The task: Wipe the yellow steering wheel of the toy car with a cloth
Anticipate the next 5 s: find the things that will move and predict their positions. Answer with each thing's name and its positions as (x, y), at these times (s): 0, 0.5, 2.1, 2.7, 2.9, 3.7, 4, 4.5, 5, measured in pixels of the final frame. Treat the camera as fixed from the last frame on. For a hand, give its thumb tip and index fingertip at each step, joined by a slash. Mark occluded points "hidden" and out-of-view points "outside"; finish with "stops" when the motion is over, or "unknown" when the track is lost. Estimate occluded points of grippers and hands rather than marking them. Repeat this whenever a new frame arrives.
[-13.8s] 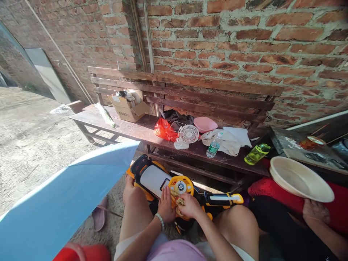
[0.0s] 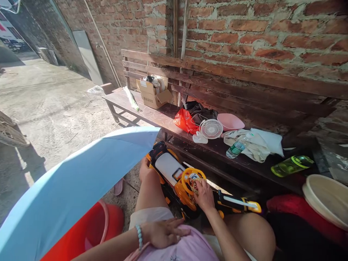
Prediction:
yellow patterned cloth: (194, 185) (194, 187) (194, 181) (192, 182) (188, 182) (184, 185) (181, 180) (187, 185) (191, 177)
right hand: (197, 192)/(195, 182) (197, 192)/(195, 183) (196, 184)/(195, 175) (192, 185)/(191, 174) (187, 187)/(187, 174) (186, 188)/(183, 178) (182, 184)/(180, 175) (191, 192)/(186, 186) (195, 178)/(193, 172)

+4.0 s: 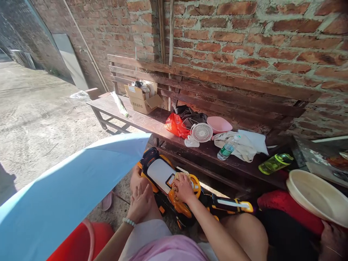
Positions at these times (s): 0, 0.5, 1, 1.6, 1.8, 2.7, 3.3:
yellow patterned cloth: (175, 186) (181, 191) (185, 182) (189, 185) (186, 185) (174, 188) (189, 197)
left hand: (150, 197)/(150, 184) (174, 202)/(175, 183) (169, 205)/(176, 187) (170, 203)/(176, 185) (170, 203)/(175, 185) (170, 202)/(177, 191) (171, 201)/(179, 186)
right hand: (176, 190)/(174, 181) (185, 198)/(180, 192) (189, 183)/(186, 176) (192, 192)/(192, 183) unknown

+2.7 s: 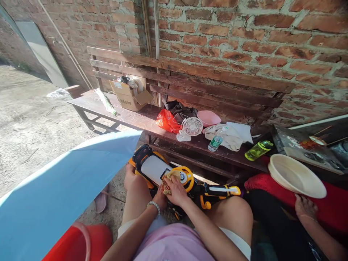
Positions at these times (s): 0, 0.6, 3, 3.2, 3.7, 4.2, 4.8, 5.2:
yellow patterned cloth: (168, 183) (182, 189) (223, 186) (215, 187) (223, 186) (211, 180) (206, 185) (210, 176)
right hand: (168, 194)/(165, 181) (184, 197)/(180, 187) (226, 185)/(225, 185) (214, 184)/(214, 183) (225, 184)/(224, 183) (211, 174)/(210, 176) (207, 180)/(207, 180) (212, 168)/(212, 170)

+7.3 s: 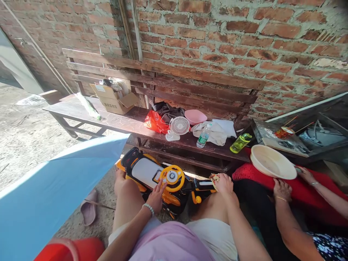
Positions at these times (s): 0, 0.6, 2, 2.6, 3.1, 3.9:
yellow patterned cloth: (215, 180) (205, 188) (164, 176) (175, 188) (170, 171) (176, 189)
left hand: (159, 201)/(166, 183) (159, 201)/(166, 184) (159, 203)/(167, 184) (160, 202)/(167, 184) (161, 200)/(161, 177) (159, 202)/(167, 182)
right hand: (217, 181)/(217, 178) (203, 185)/(205, 185) (170, 179)/(164, 175) (179, 196)/(176, 189) (170, 178)/(168, 172) (183, 197)/(178, 195)

